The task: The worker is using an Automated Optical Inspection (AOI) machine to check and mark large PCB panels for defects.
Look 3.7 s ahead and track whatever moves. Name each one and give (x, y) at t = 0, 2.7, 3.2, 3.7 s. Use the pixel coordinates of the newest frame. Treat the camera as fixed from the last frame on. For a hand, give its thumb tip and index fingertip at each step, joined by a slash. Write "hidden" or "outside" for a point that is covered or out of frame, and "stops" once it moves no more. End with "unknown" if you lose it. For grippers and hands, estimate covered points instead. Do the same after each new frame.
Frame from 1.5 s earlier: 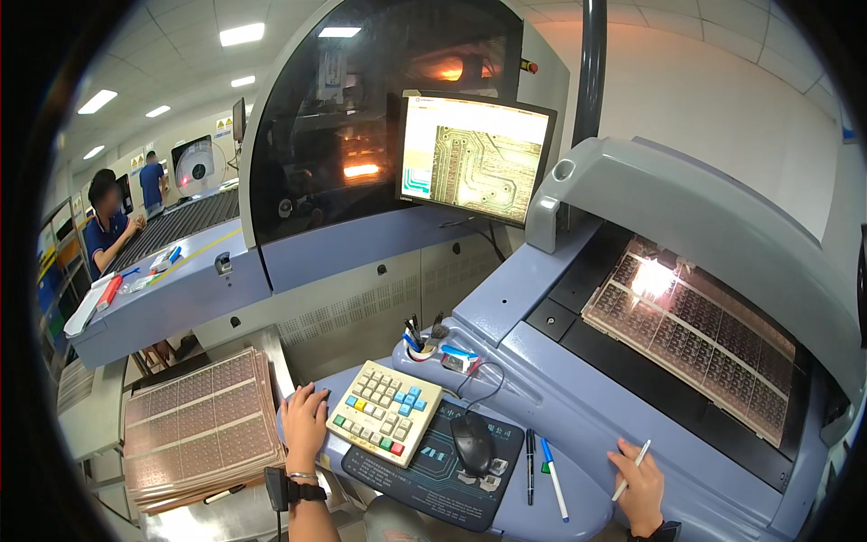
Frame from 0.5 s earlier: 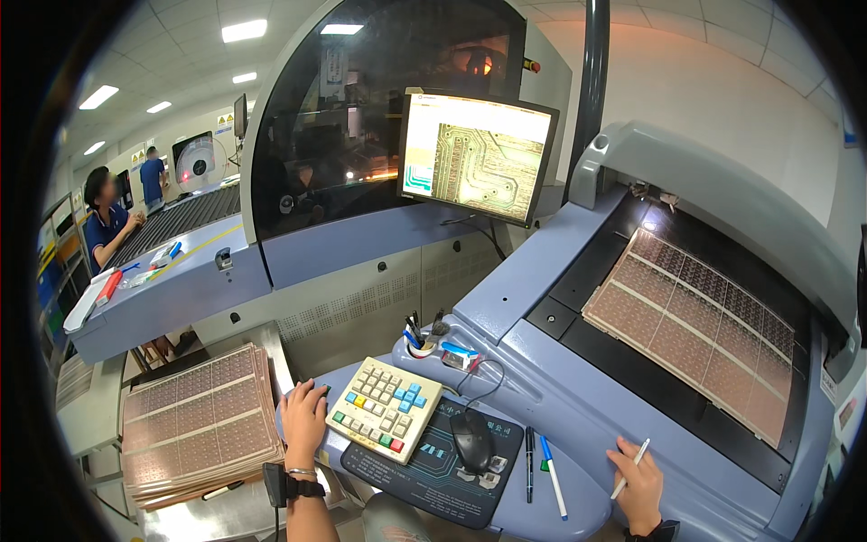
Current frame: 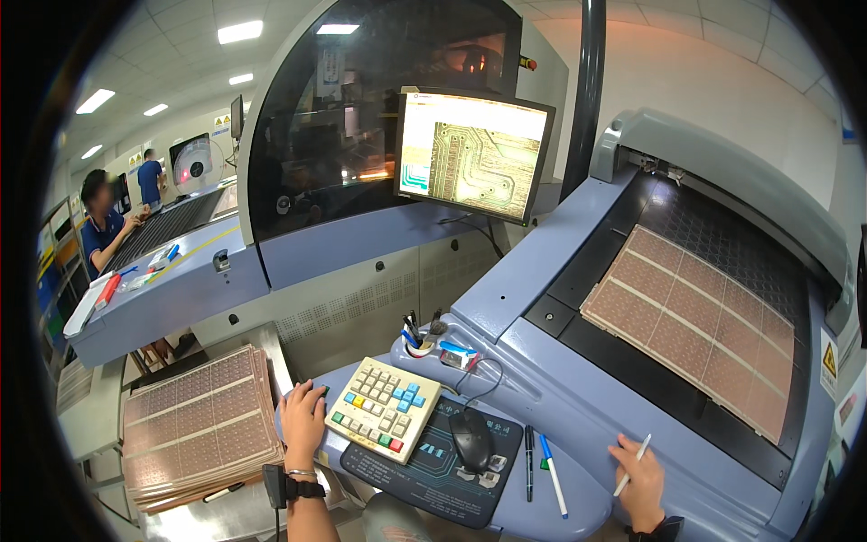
copper PCB panel: (694, 324) hidden hidden outside
copper PCB panel: (198, 420) hidden hidden (569, 339)

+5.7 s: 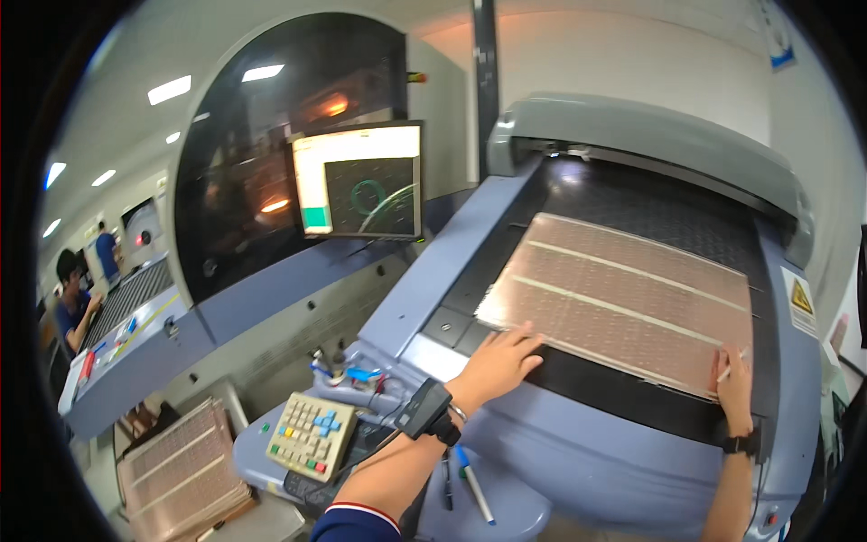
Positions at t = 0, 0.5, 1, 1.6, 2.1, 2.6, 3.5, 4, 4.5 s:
white pen-shaped craft knife: (732, 364) (639, 407) (576, 415) (570, 420) (591, 388) (621, 333) (657, 252) hidden hidden
copper PCB panel: (626, 298) (616, 302) (616, 302) (616, 302) (616, 302) (618, 296) (651, 260) (787, 218) (685, 283)
left hand: (536, 362)/(540, 338) (257, 433)/(259, 426) (274, 436)/(272, 426) (275, 438)/(271, 425) (276, 438)/(272, 425) (276, 438)/(267, 419) (245, 413)/(231, 374) (469, 392)/(499, 357) (592, 329)/(604, 298)
right hand: (723, 365)/(724, 350) (628, 402)/(621, 383) (566, 420)/(552, 404) (562, 427)/(547, 413) (579, 392)/(569, 377) (603, 353)/(607, 322) (649, 261)/(636, 248) (853, 313)/(850, 308) (727, 334)/(727, 326)

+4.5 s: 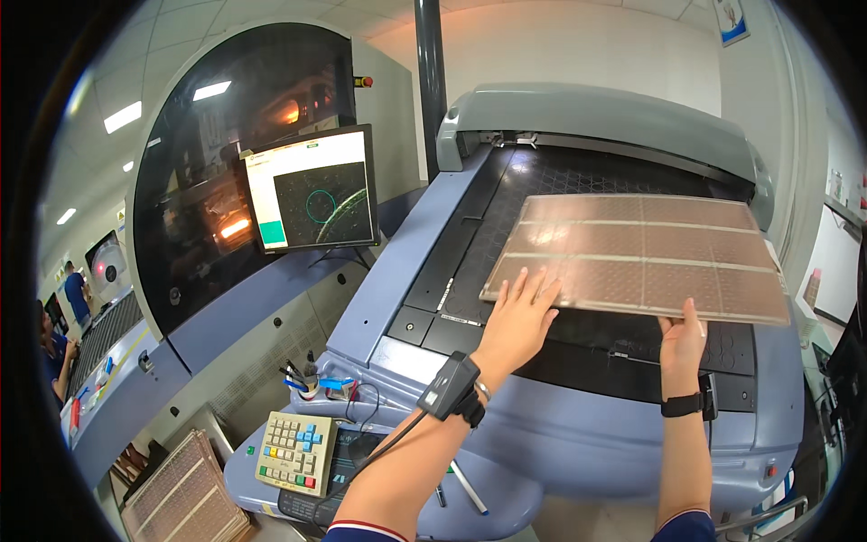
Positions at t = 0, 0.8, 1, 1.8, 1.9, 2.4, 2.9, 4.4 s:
white pen-shaped craft knife: hidden (721, 339) (705, 347) (552, 418) (551, 419) (532, 442) stops
copper PCB panel: (639, 255) (587, 280) (576, 280) (556, 285) stops
left hand: (551, 311)/(559, 279) (515, 333)/(519, 312) (490, 355)/(492, 328) (259, 459)/(259, 454) stops
right hand: (689, 299)/(688, 291) (713, 337)/(712, 328) (694, 348)/(691, 336) (543, 420)/(526, 410) (541, 421)/(525, 411) (523, 447)/(503, 433) (526, 451)/(506, 439) (524, 448)/(511, 440)

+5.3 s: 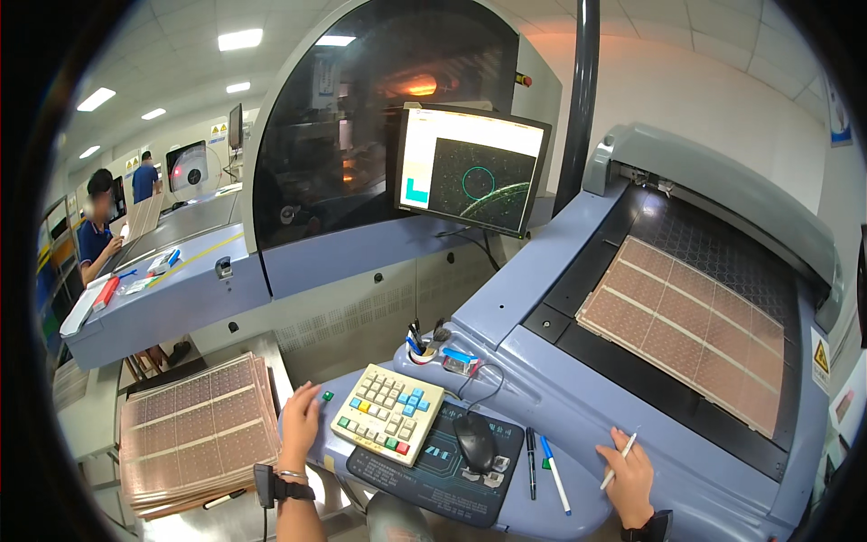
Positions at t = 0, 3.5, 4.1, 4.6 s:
copper PCB panel: (688, 327) outside hidden hidden
copper PCB panel: (195, 430) (630, 326) (760, 314) (743, 327)
left hand: (315, 403)/(318, 389) (505, 378)/(511, 359) (702, 392)/(704, 375) (678, 341)/(675, 336)

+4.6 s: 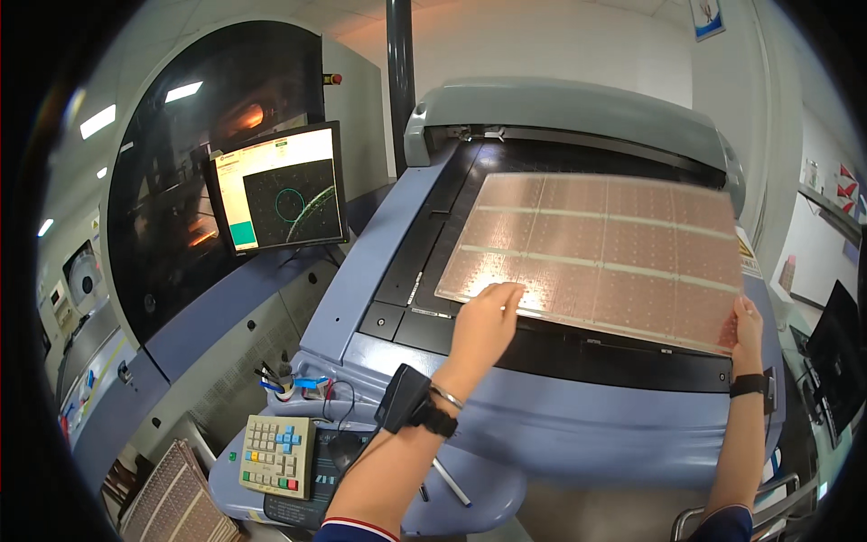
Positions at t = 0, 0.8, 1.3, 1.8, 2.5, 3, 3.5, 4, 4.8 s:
white pen-shaped craft knife: hidden (679, 332) (559, 375) (493, 391) (476, 420) stops
copper PCB panel: (603, 255) (553, 265) (519, 280) stops
left hand: (523, 296)/(520, 291) (466, 316)/(469, 295) (233, 441)/(228, 424) (250, 467)/(245, 459) stops
right hand: (739, 296)/(733, 298) (667, 329)/(668, 317) (548, 381)/(538, 362) (484, 400)/(466, 388) (472, 426)/(452, 419) stops

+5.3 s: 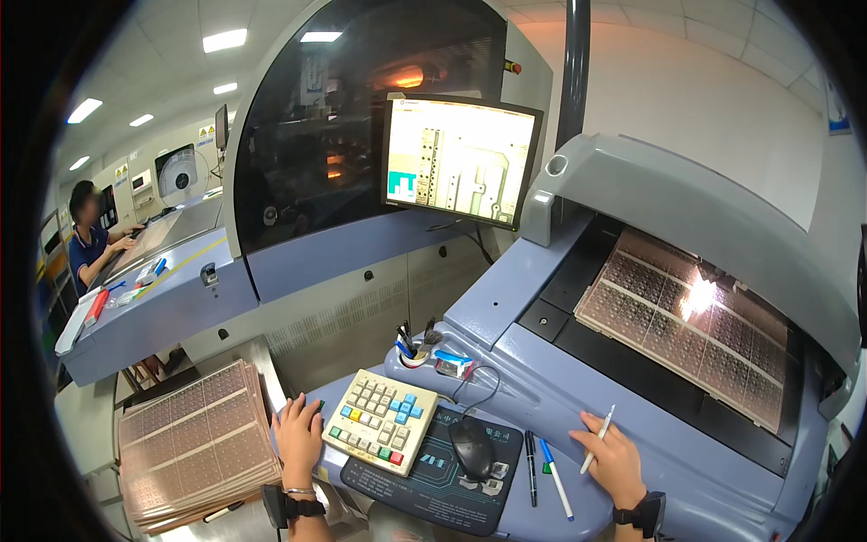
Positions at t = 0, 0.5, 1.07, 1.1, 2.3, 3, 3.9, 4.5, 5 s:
white pen-shaped craft knife: (597, 439) (598, 440) hidden hidden (655, 382) (701, 300) (759, 381) (777, 418) (735, 417)
copper PCB panel: (688, 325) (688, 325) (688, 325) (688, 325) (688, 325) (730, 299) (746, 314) (691, 320) (692, 321)
left hand: (317, 418)/(316, 405) (318, 419)/(316, 404) (318, 419)/(316, 405) (318, 419)/(316, 405) (313, 419)/(312, 405) (347, 357)/(359, 321) (682, 361)/(687, 333) (631, 360)/(639, 336) (433, 361)/(441, 339)

